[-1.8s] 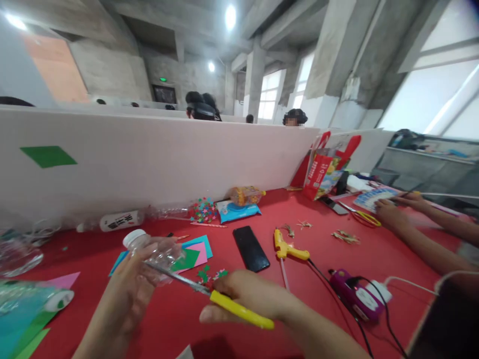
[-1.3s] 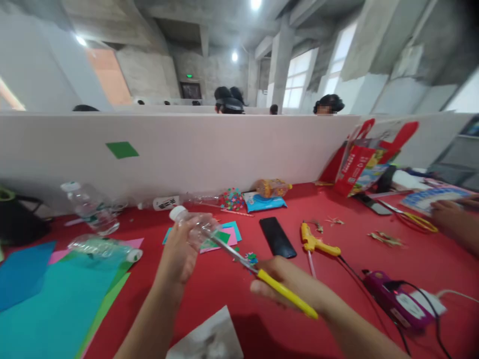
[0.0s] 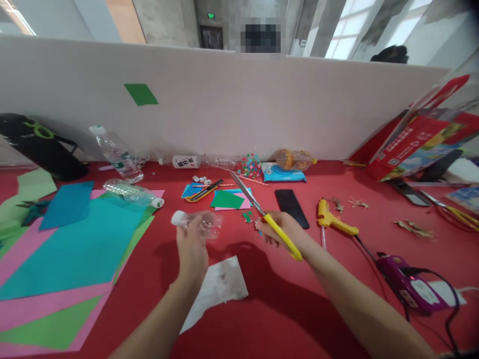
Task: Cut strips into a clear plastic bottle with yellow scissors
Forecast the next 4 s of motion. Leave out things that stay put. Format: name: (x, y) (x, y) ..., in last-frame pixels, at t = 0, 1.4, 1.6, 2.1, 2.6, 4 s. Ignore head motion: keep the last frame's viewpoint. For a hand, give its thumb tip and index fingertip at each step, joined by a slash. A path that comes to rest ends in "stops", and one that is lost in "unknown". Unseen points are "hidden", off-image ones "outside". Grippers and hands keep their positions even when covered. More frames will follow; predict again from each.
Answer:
cut clear plastic bottle with white cap: (199, 223) (213, 186) (206, 186) (202, 189) (202, 189) (195, 187)
yellow-handled scissors: (266, 217) (285, 219) (278, 230) (263, 232) (259, 238) (259, 242)
left hand: (204, 220)/(200, 218) (214, 175)/(218, 175) (209, 178)/(213, 177) (204, 177)/(207, 178) (201, 178)/(202, 179) (199, 178)/(202, 177)
right hand: (255, 225)/(262, 231) (270, 223)/(283, 234) (270, 242)/(289, 253) (253, 240)/(272, 258) (251, 246)/(265, 263) (247, 249)/(266, 262)

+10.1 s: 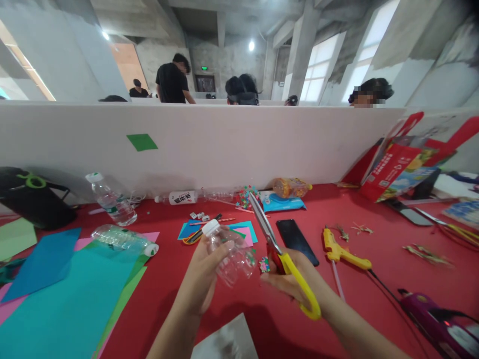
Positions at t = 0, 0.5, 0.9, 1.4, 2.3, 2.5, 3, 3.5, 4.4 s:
cut clear plastic bottle with white cap: (228, 252) (247, 259) (255, 263) (253, 260) (250, 260) (232, 245) (205, 237) stops
yellow-handled scissors: (282, 256) (271, 267) (275, 261) (276, 260) (266, 268) (268, 268) (290, 279) (280, 288) (278, 292)
left hand: (233, 240)/(232, 233) (240, 254)/(246, 234) (249, 245)/(253, 230) (251, 249)/(253, 240) (256, 245)/(256, 241) (239, 232)/(238, 231) (208, 226)/(211, 223) stops
right hand: (257, 273)/(277, 274) (267, 270)/(269, 268) (279, 268)/(282, 267) (270, 268)/(285, 268) (273, 275)/(278, 273) (265, 280)/(281, 275) (285, 303)/(296, 301) (278, 304)/(292, 320) (271, 305)/(292, 323)

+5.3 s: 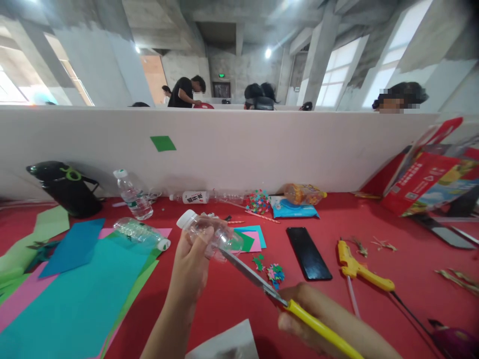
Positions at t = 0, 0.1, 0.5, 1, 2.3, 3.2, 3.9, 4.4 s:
cut clear plastic bottle with white cap: (210, 235) (209, 235) (216, 235) (221, 239) (227, 241) stops
yellow-handled scissors: (287, 304) (288, 304) (288, 308) (289, 306) hidden (284, 295) stops
left hand: (213, 225)/(217, 224) (214, 225)/(219, 224) (222, 228)/(228, 224) (227, 232)/(232, 224) (238, 238)/(234, 229) (231, 239)/(234, 233) (233, 237)/(238, 233) (235, 238)/(238, 233)

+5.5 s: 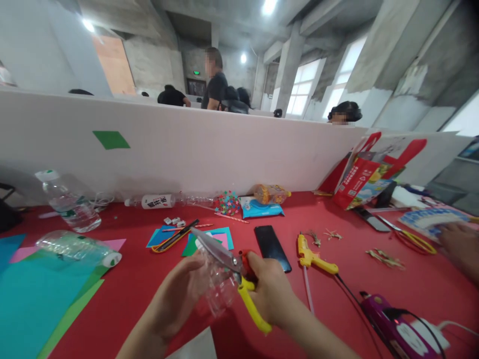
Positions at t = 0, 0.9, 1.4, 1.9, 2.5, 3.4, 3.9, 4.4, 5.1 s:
cut clear plastic bottle with white cap: (215, 275) (217, 271) (214, 273) (167, 243) (167, 245) (162, 246) (160, 246) (163, 248) (168, 250)
yellow-handled scissors: (239, 275) (241, 274) (234, 279) (245, 290) (238, 309) (239, 309) (237, 310) (240, 313) (239, 314)
left hand: (208, 252)/(221, 248) (217, 268)/(225, 249) (225, 258)/(227, 255) (171, 230)/(179, 231) (171, 234)/(178, 233) (171, 235)/(176, 232) (169, 236)/(175, 232) (171, 238)/(178, 235) (176, 243)/(181, 235)
right hand: (245, 284)/(243, 278) (234, 286)/(240, 283) (240, 287)/(241, 281) (239, 325)/(247, 314) (228, 330)/(251, 337) (226, 328)/(253, 336) (224, 336)/(249, 334) (224, 333)/(249, 336) (222, 338)/(250, 332)

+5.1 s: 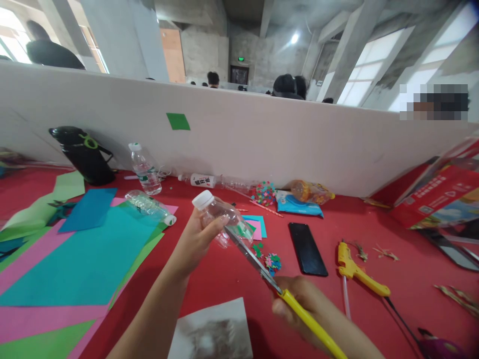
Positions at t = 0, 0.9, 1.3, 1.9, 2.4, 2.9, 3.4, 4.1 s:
cut clear plastic bottle with white cap: (222, 219) (231, 225) (230, 224) (230, 224) (233, 224) (220, 214) (264, 249) (259, 251)
yellow-handled scissors: (281, 293) (283, 290) (282, 288) (283, 286) (283, 283) (283, 280) (293, 266) (280, 272)
left hand: (229, 215)/(233, 210) (242, 221)/(243, 219) (237, 223)/(241, 219) (237, 225)/(241, 220) (239, 222)/(243, 218) (227, 211)/(229, 204) (266, 246)/(266, 226) (265, 250)/(265, 233)
right hand: (271, 307)/(288, 313) (271, 298)/(289, 312) (276, 296)/(280, 313) (273, 299)/(281, 314) (270, 292)/(291, 309) (277, 284)/(290, 298) (286, 268)/(289, 267) (282, 278)/(286, 274)

